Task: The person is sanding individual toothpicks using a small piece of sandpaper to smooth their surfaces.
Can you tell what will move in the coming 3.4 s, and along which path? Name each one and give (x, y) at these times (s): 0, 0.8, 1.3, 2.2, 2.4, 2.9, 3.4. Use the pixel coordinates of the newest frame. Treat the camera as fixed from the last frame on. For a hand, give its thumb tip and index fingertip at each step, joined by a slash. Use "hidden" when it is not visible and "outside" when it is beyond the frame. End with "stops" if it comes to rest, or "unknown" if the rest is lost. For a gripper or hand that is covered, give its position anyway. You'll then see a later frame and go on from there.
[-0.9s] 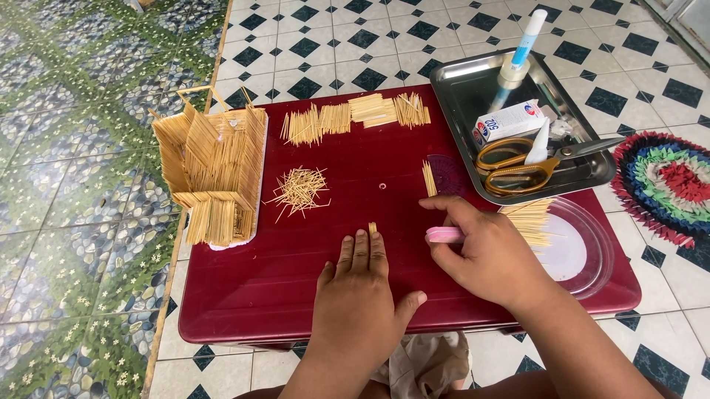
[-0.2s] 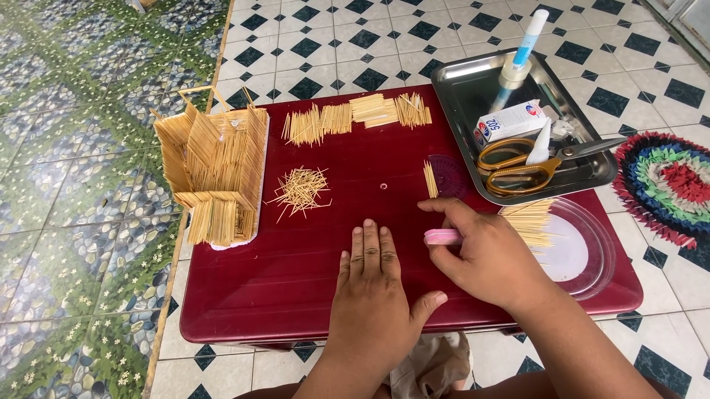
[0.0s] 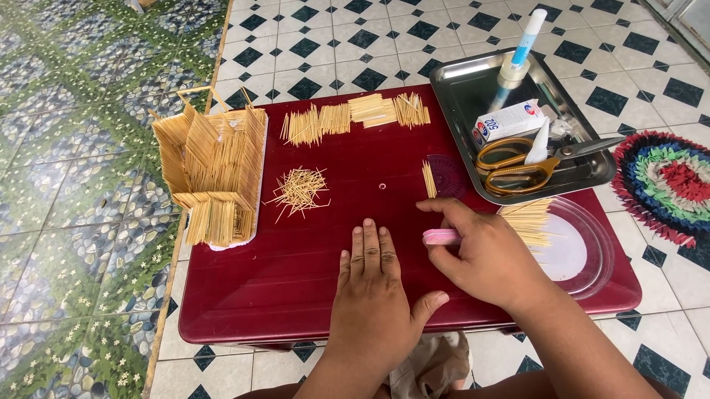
left hand: (445, 290)/(382, 229) (446, 291)/(384, 231) (447, 290)/(383, 230) (432, 303)/(372, 236) (406, 313)/(350, 243) (312, 328)/(268, 261) (276, 315)/(240, 258)

